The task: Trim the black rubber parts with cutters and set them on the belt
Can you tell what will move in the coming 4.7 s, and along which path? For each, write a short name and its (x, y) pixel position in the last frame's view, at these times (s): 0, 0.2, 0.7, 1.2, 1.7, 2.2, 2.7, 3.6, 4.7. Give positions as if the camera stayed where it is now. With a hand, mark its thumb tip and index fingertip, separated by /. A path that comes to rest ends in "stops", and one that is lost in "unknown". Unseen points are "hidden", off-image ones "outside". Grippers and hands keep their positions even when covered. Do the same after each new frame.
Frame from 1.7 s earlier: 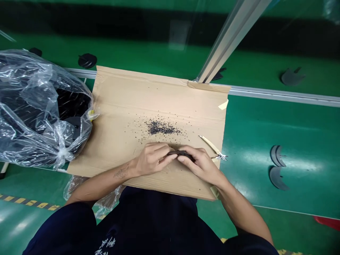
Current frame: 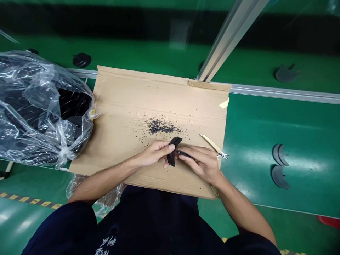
black crescent part with long stem: (173, 151) (173, 151) (172, 151) (179, 155) (177, 161) (179, 164) (176, 171) (172, 146) (171, 148)
left hand: (177, 145)/(175, 156) (177, 147)/(174, 156) (168, 142)/(169, 158) (173, 154)/(179, 151) (174, 156)/(179, 154) (172, 158)/(176, 157) (173, 160)/(175, 159) (174, 147)/(168, 152) (173, 147)/(166, 154)
right hand: (180, 156)/(174, 150) (180, 156)/(173, 149) (180, 155)/(174, 150) (181, 155)/(175, 148) (182, 155)/(189, 168) (178, 157)/(183, 167) (180, 163)/(177, 169) (175, 155)/(173, 148) (181, 155)/(174, 145)

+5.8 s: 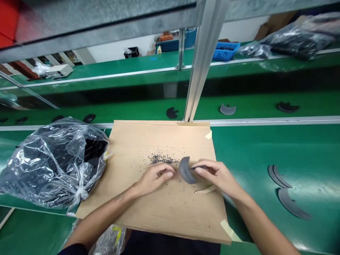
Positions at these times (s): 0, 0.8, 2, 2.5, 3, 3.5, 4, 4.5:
black crescent part with long stem: (186, 170) (242, 151) (230, 150) stops
black crescent rubber part: (172, 113) (172, 113) (180, 166) (179, 176) (176, 182) (175, 179) stops
black oval rubber piece: hidden hidden hidden (116, 145) (167, 166) (165, 167) (160, 164) (166, 170)
left hand: (173, 172)/(173, 174) (177, 106)/(174, 107) (114, 143)/(116, 146) (110, 147)/(113, 141) (166, 167)/(166, 159) (165, 168)/(165, 157) (160, 162)/(159, 151) (168, 170)/(166, 161)
right hand: (194, 167)/(191, 169) (253, 148)/(249, 144) (180, 162)/(179, 160) (177, 167)/(177, 167) (173, 176)/(173, 173) (172, 175)/(169, 170) (172, 176)/(170, 169) (171, 179)/(169, 170)

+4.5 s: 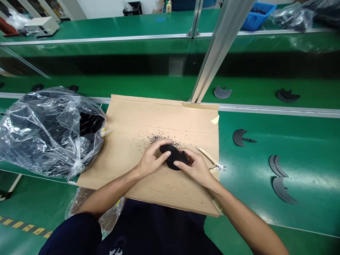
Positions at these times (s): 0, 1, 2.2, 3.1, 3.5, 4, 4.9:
black crescent rubber part: (177, 161) (176, 165) (167, 175) (166, 178) (166, 179) (168, 183) (168, 168)
black oval rubber piece: (168, 152) (172, 163) (161, 178) (159, 180) (158, 181) (158, 184) (168, 163)
left hand: (170, 152)/(169, 142) (173, 164)/(180, 155) (170, 174)/(173, 171) (172, 172)/(175, 171) (173, 174)/(173, 176) (172, 177)/(176, 178) (161, 148)/(172, 154)
right hand: (173, 161)/(171, 152) (179, 162)/(173, 153) (171, 174)/(169, 163) (176, 173)/(174, 171) (175, 177)/(173, 179) (177, 180)/(175, 180) (200, 161)/(199, 153)

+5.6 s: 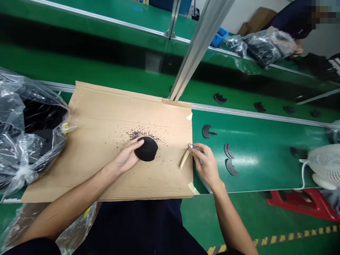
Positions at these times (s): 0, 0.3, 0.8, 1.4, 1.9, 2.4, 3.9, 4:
cream-handled cutters: (186, 154) (186, 154) (172, 139) (163, 146) (163, 146) (164, 144) (163, 151) (165, 148)
black crescent rubber part: (146, 151) (146, 149) (135, 145) (147, 135) (148, 136) (149, 134) (157, 143) (157, 140)
black oval rubber piece: (146, 146) (146, 145) (133, 143) (145, 134) (146, 135) (148, 133) (156, 143) (155, 140)
left hand: (145, 140)/(150, 138) (148, 143)/(150, 138) (152, 149)/(152, 142) (152, 150)/(152, 142) (152, 151)/(153, 143) (151, 148)/(155, 140) (149, 142)/(145, 143) (146, 138)/(143, 138)
right hand: (193, 152)/(187, 147) (177, 163)/(193, 147) (170, 143)/(166, 133) (161, 152)/(157, 138) (161, 151)/(158, 140) (163, 147)/(160, 139) (160, 152)/(155, 146) (162, 151)/(158, 145)

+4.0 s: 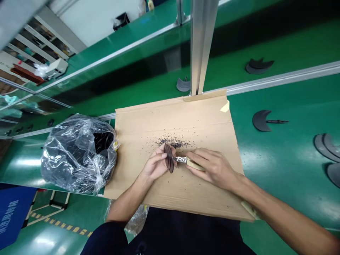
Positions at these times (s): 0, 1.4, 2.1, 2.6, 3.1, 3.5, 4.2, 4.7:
cream-handled cutters: (189, 162) (209, 140) (207, 147) (208, 143) (203, 148) (202, 151) (204, 167) (203, 178)
black crescent rubber part: (169, 158) (104, 112) stops
black oval rubber piece: (167, 159) (104, 111) stops
dark grey crescent rubber part: (183, 86) (183, 86) (184, 164) (186, 164) (184, 169) (186, 174) (180, 165) (178, 171)
black oval rubber piece: hidden hidden hidden hidden (158, 147) (183, 153) (177, 163) (176, 169)
left hand: (168, 152)/(168, 150) (181, 82)/(177, 79) (192, 160)/(190, 151) (102, 133)/(98, 134) (150, 149)/(150, 146) (177, 154)/(179, 146) (183, 164)/(184, 150) (183, 172)/(187, 163)
right hand: (189, 163)/(184, 157) (209, 141)/(204, 133) (192, 151)/(195, 147) (192, 147)/(196, 143) (190, 153)/(191, 149) (188, 158)/(194, 153) (191, 165)/(190, 161) (194, 171)/(187, 171)

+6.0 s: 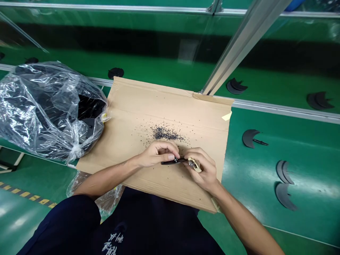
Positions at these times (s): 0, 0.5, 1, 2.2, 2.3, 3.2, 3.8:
cream-handled cutters: (194, 164) (192, 169) (194, 156) (191, 150) (191, 149) (192, 162) (190, 157)
dark grey crescent rubber part: (173, 161) (170, 168) (171, 152) (168, 146) (167, 146) (176, 162) (178, 161)
black oval rubber piece: (168, 162) (164, 169) (168, 151) (166, 146) (165, 146) (172, 158) (173, 157)
left hand: (177, 157)/(178, 157) (178, 162)/(179, 164) (178, 158)/(179, 150) (169, 144)/(178, 139) (171, 146)/(178, 139) (179, 157)/(177, 155) (176, 157)/(181, 154)
right hand: (185, 160)/(183, 159) (182, 163)/(181, 164) (189, 155)/(185, 147) (190, 146)/(189, 144) (190, 147)/(188, 143) (182, 159)/(182, 155) (191, 151)/(186, 150)

